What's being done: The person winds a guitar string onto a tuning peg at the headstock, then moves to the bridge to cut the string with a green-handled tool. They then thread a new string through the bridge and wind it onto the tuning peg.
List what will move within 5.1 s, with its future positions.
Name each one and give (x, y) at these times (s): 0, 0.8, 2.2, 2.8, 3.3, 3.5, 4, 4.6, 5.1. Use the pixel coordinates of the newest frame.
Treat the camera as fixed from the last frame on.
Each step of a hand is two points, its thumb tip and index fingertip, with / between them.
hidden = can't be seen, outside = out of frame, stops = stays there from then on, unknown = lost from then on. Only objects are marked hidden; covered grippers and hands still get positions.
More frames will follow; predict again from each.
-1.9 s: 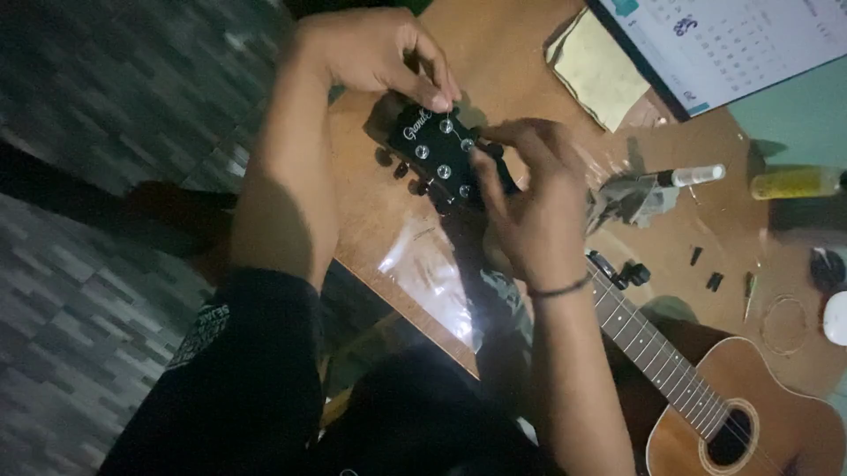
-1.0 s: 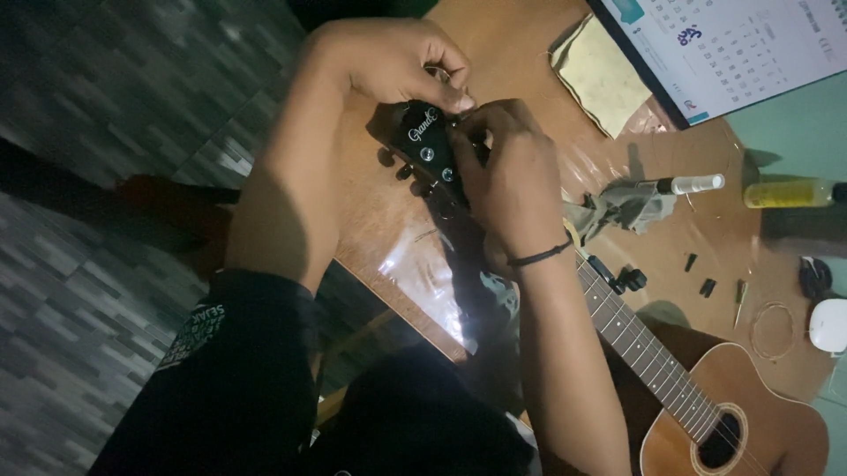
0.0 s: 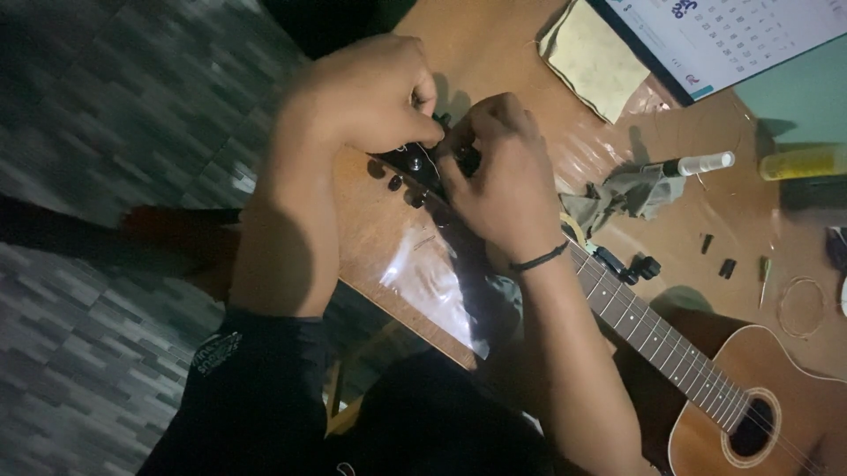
thin metal guitar string: (434, 156) (438, 150) (446, 145) (447, 143) (447, 137) (446, 135) (441, 156) (439, 157) (432, 170)
left hand: (434, 129)/(390, 135) (434, 132)/(423, 135) (430, 136)/(420, 131) (426, 134)/(439, 111) (433, 128)/(429, 107) (432, 127)/(420, 122) (440, 137)/(407, 131) (441, 141)/(390, 140) (433, 136)/(419, 139)

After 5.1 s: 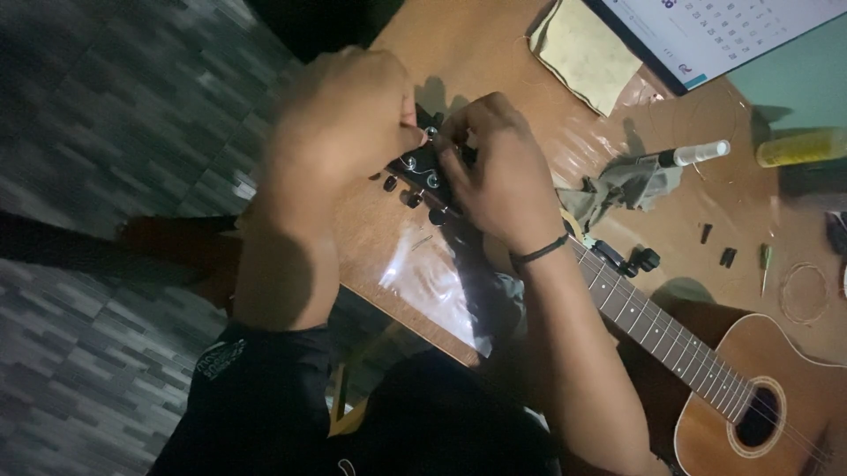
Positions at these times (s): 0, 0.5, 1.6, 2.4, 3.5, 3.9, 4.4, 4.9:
thin metal guitar string: (423, 171) (428, 151) (430, 164) (417, 175) (419, 173) (422, 169) (432, 138) (420, 174)
left hand: (423, 136)/(409, 140) (417, 126)/(402, 129) (420, 127)/(393, 148) (419, 123)/(398, 138) (415, 128)/(405, 134) (420, 129)/(416, 130) (421, 125)/(413, 141) (417, 115)/(407, 129)

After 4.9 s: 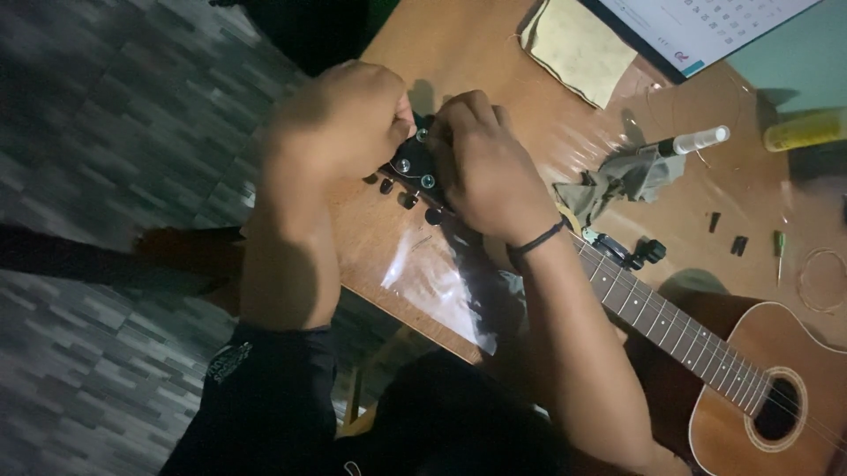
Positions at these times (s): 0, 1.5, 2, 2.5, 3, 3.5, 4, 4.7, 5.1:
thin metal guitar string: (414, 176) (409, 175) (418, 183) (413, 178) (415, 168) (437, 140) (431, 155) (436, 143) (445, 122)
left hand: (409, 119)/(400, 132) (413, 124)/(404, 137) (407, 138)/(398, 143) (411, 136)/(401, 150) (420, 121)/(398, 133) (421, 141)/(416, 128) (421, 138)/(417, 118) (414, 140)/(403, 129) (418, 138)/(430, 77)
right hand: (435, 140)/(437, 137) (432, 151)/(439, 138) (429, 149)/(439, 136) (428, 148)/(438, 139) (433, 149)/(445, 145) (433, 144)/(450, 146) (438, 147)/(444, 145) (445, 153)/(452, 143) (444, 147)/(455, 142)

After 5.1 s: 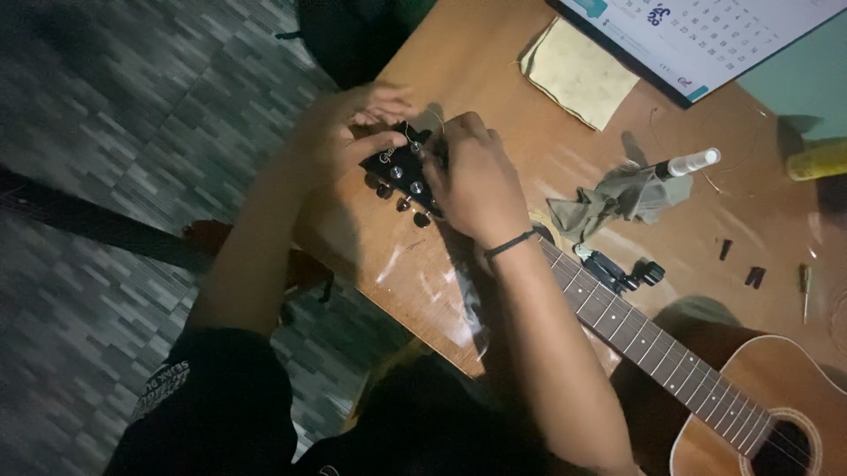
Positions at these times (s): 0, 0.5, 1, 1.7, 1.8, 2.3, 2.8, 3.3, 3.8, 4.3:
thin metal guitar string: (426, 132) (425, 128) (410, 160) (423, 150) (422, 151) (423, 149) (422, 148) (421, 148) (415, 147) (411, 148)
left hand: (402, 145)/(411, 93) (415, 142)/(405, 125) (406, 142)/(397, 130) (407, 140)/(395, 129) (405, 138)/(395, 126) (408, 137)/(392, 128) (413, 136)/(395, 134) (422, 138)/(398, 132) (409, 153)/(395, 123) (409, 141)/(399, 114)

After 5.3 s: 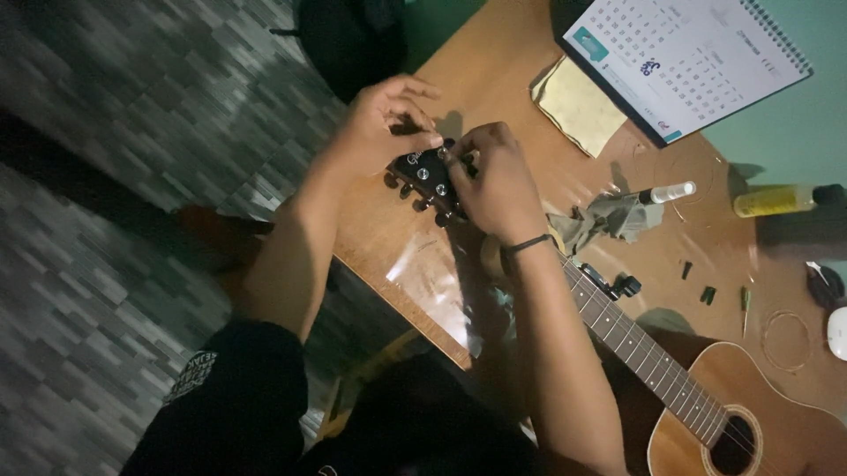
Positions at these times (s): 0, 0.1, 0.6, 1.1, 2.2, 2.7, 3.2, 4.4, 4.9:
left hand: (440, 142)/(437, 105) (440, 142)/(437, 94) (445, 129)/(414, 79) (445, 141)/(417, 92) (440, 138)/(428, 111) (434, 144)/(425, 113) (438, 137)/(422, 111) (438, 145)/(426, 101) (448, 145)/(428, 111)
right hand: (451, 159)/(453, 157) (450, 161)/(456, 158) (450, 161)/(458, 158) (450, 160)/(455, 160) (455, 161)/(448, 159) (448, 158)/(453, 169) (445, 162)/(455, 158) (453, 159)/(454, 156) (462, 176)/(469, 177)

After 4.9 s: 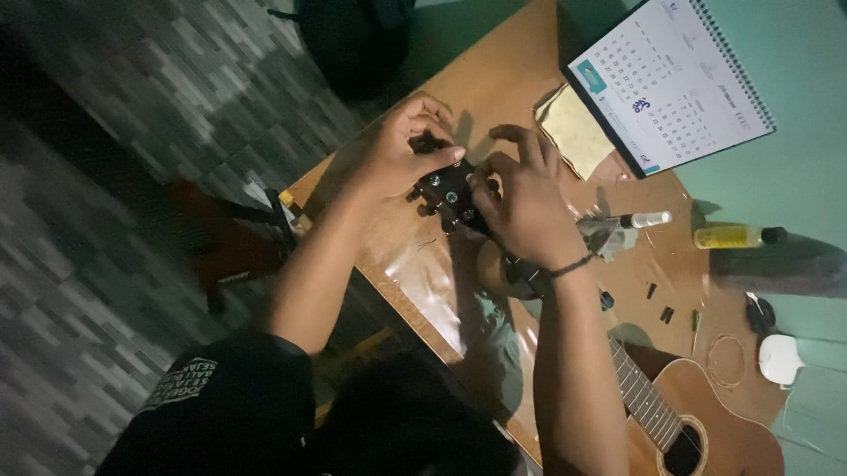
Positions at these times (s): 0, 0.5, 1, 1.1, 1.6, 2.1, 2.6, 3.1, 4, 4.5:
thin metal guitar string: (472, 172) (676, 290) (679, 396) (679, 413) outside (643, 465) outside outside outside outside
small green-handled tool: (695, 329) (695, 329) (695, 329) (695, 329) (695, 329) (695, 329) (695, 329) (688, 335) outside outside
left hand: (465, 152)/(448, 118) (461, 142)/(443, 129) (699, 475)/(735, 414) (699, 396)/(667, 404) (393, 251)/(364, 300) (353, 365)/(332, 395) (723, 370)/(725, 370) (701, 331)/(692, 327) outside outside
right hand: (475, 184)/(481, 185) (665, 275)/(667, 280) outside outside (632, 475)/(629, 465) (577, 464)/outside outside outside outside outside

